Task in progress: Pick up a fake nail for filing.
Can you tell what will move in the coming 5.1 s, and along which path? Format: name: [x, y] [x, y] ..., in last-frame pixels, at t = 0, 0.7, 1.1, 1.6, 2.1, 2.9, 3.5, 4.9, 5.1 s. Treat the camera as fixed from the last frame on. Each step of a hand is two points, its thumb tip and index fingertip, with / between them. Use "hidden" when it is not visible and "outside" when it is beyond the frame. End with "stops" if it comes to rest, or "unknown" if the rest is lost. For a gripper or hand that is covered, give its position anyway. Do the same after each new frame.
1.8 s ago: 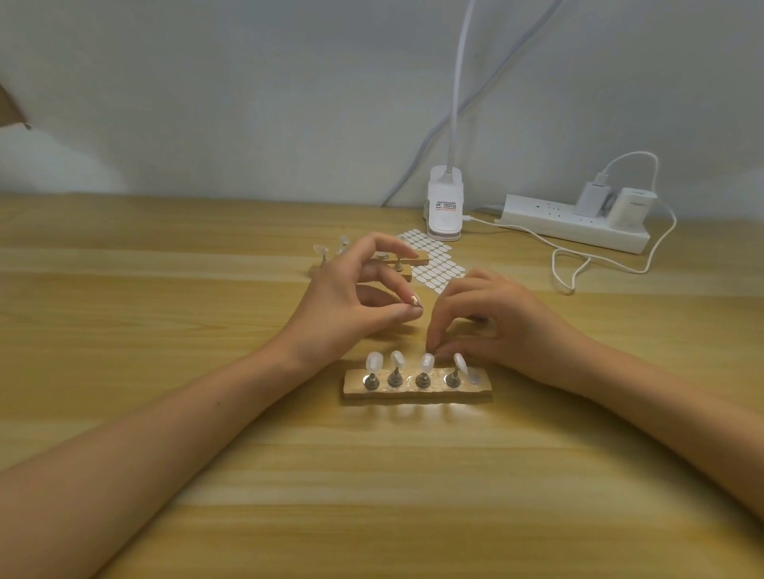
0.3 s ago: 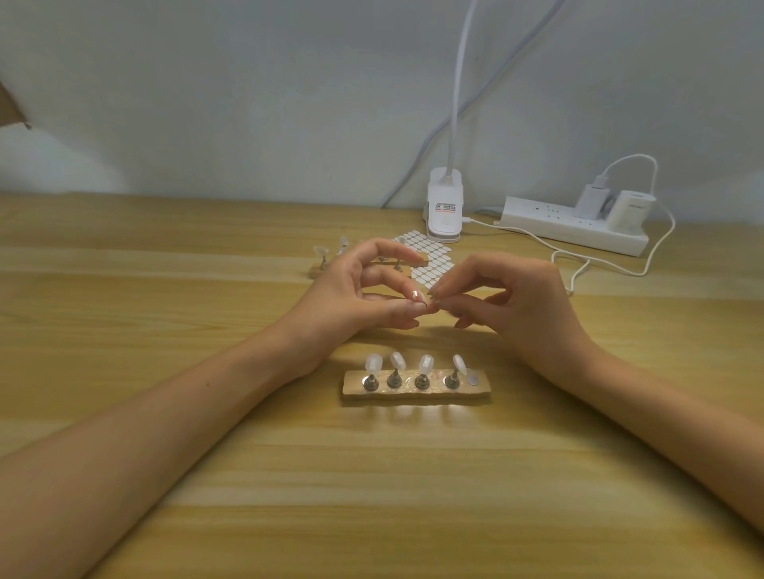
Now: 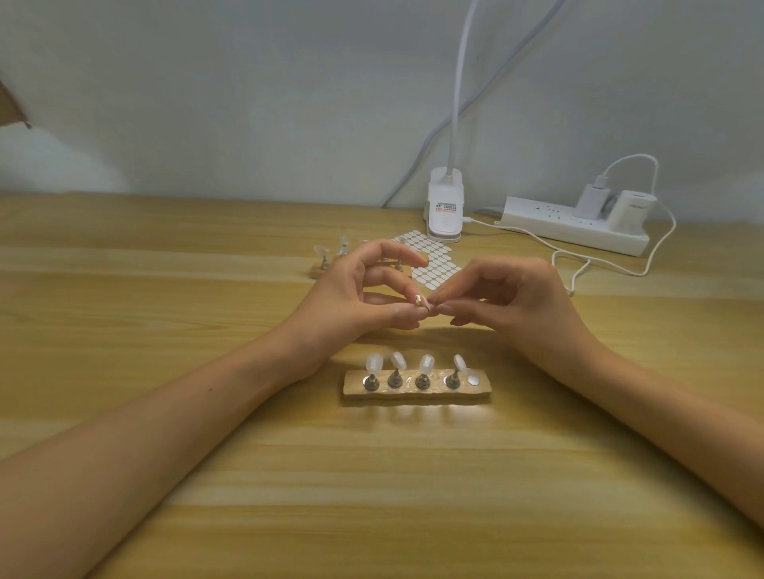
small metal nail stand: [419, 300] [419, 298] [419, 300] [420, 303] [421, 312] [424, 310] [427, 308] [423, 321] [420, 309]
pink and purple nail buffer: hidden [470, 303] [470, 303] [470, 303] [470, 303] [470, 303] [470, 303] [446, 300] [451, 292]
right hand: [442, 309]/[442, 302] [430, 306]/[432, 280] [435, 302]/[433, 291] [436, 301]/[433, 282] [428, 313]/[418, 303] [422, 308]/[411, 286] [463, 302]/[469, 275] [447, 306]/[444, 293] [449, 297]/[449, 285]

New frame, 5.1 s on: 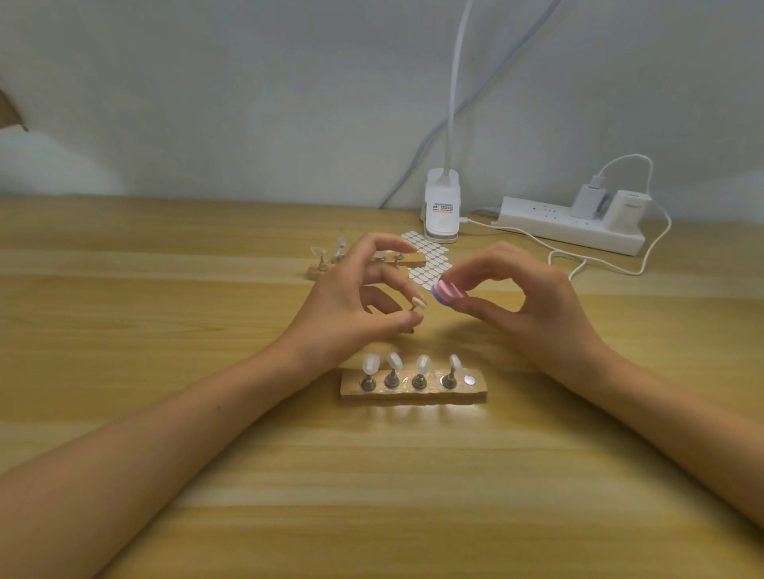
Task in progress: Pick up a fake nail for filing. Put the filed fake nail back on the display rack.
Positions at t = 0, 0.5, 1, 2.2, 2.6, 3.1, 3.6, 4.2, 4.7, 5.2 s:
translucent white fake nail: [419, 303] [422, 297] hidden [475, 333] stops
pink and purple nail buffer: [448, 293] [447, 285] [430, 301] [497, 281] [495, 267] [495, 267] [495, 267] [495, 267] [495, 267] hidden
small white adhesive tab: hidden hidden hidden hidden hidden hidden hidden hidden [455, 275] [431, 304]
left hand: [423, 318]/[416, 254] [427, 310]/[414, 250] [428, 318]/[416, 259] [417, 314]/[407, 266] [414, 319]/[421, 267] [422, 316]/[426, 267] [422, 316]/[424, 264] [422, 315]/[424, 263] [421, 316]/[424, 267] [421, 314]/[429, 248]
right hand: [446, 298]/[446, 285] [445, 288]/[448, 274] [431, 302]/[430, 286] [486, 286]/[475, 276] [463, 281]/[457, 277] [464, 279]/[460, 274] [466, 279]/[458, 273] [473, 281]/[466, 274] [467, 280]/[458, 275] [431, 300]/[430, 303]

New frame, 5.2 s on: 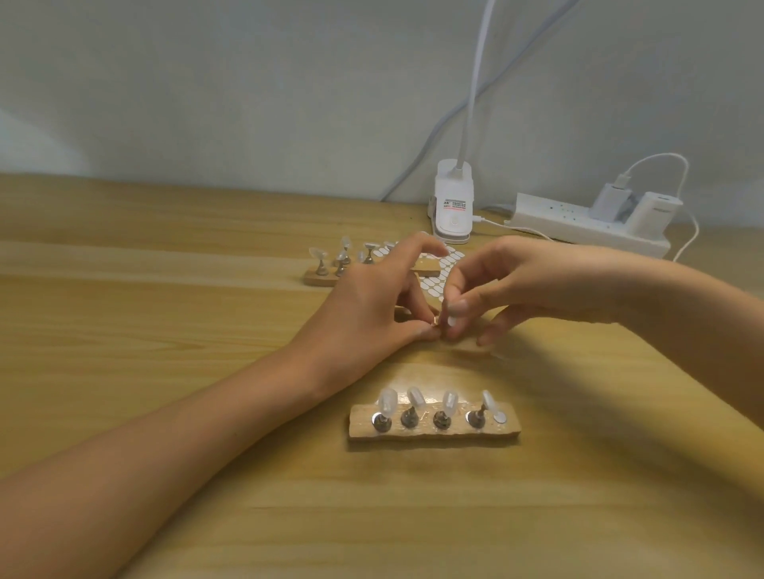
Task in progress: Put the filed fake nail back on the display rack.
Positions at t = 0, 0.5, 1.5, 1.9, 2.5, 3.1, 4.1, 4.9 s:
small metal nail stand: [437, 322] [435, 319] [431, 314] [431, 307] [431, 298] [431, 296] [432, 310] hidden
small white adhesive tab: [451, 321] [436, 324] [435, 309] [436, 303] [437, 294] [440, 296] [438, 306] hidden
left hand: [438, 331]/[449, 255] [429, 323]/[454, 232] [430, 320]/[423, 207] [426, 322]/[419, 214] [433, 310]/[428, 292] [431, 305]/[429, 299] [441, 327]/[426, 309] [441, 330]/[428, 315]
right hand: [451, 317]/[450, 320] [432, 318]/[437, 323] [438, 308]/[444, 303] [434, 310]/[438, 307] [439, 288]/[444, 296] [444, 299]/[441, 302] [442, 308]/[439, 311] [439, 311]/[440, 314]

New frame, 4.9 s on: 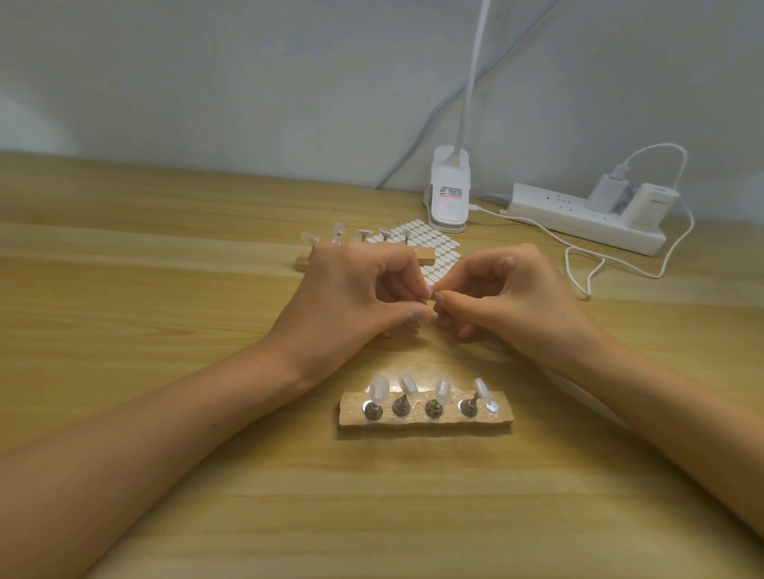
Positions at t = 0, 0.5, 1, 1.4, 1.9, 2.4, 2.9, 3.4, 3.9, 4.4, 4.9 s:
left hand: [435, 317]/[421, 303] [433, 316]/[423, 302] [433, 308]/[421, 297] [428, 300]/[419, 292] [430, 304]/[421, 296] [431, 315]/[425, 287] [429, 307]/[418, 290] [440, 289]/[439, 298] [427, 292]/[421, 297] [422, 294]/[420, 299] [419, 297]/[414, 304]
right hand: [433, 299]/[434, 302] [434, 299]/[433, 303] [440, 299]/[435, 299] [441, 293]/[437, 297] [436, 301]/[437, 299] [435, 301]/[441, 304] [442, 287]/[449, 295] [454, 276]/[457, 283] [441, 289]/[448, 300] [444, 294]/[450, 307] [441, 296]/[446, 310]

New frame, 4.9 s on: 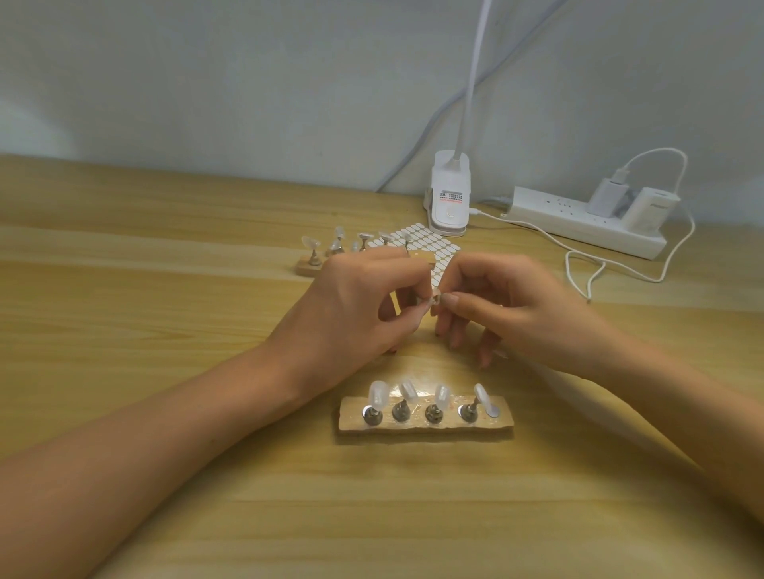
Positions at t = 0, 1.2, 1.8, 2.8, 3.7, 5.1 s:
small metal nail stand: [432, 301] [431, 276] [421, 284] [442, 306] [423, 288] hidden
left hand: [419, 301]/[414, 308] [442, 284]/[419, 282] [429, 288]/[408, 250] [438, 317]/[432, 308] [428, 293]/[418, 286] [437, 314]/[430, 306]
right hand: [441, 300]/[446, 315] [502, 231]/[515, 249] [431, 290]/[433, 275] [480, 313]/[488, 310] [447, 302]/[451, 293] [418, 313]/[439, 302]

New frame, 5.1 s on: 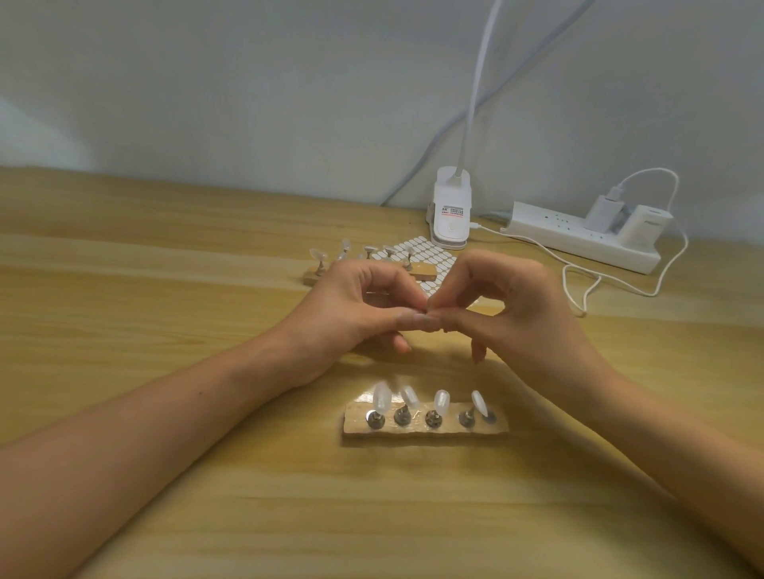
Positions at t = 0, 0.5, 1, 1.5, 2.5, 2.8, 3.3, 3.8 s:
small metal nail stand: hidden hidden [432, 304] hidden hidden [434, 324] [429, 325] [429, 319]
pink and purple nail buffer: [518, 291] [518, 291] [518, 291] [436, 320] [441, 328] [464, 298] [457, 303] [478, 277]
left hand: [437, 324]/[431, 317] [432, 324]/[438, 318] [431, 308]/[430, 305] [432, 322]/[426, 319] [429, 331]/[431, 326] [431, 332]/[427, 329] [432, 329]/[422, 325] [433, 325]/[422, 319]
right hand: [419, 323]/[439, 313] [433, 317]/[431, 295] [507, 288]/[514, 273] [437, 323]/[428, 304] [444, 331]/[436, 305] [464, 306]/[460, 282] [453, 310]/[447, 290] [472, 286]/[473, 269]

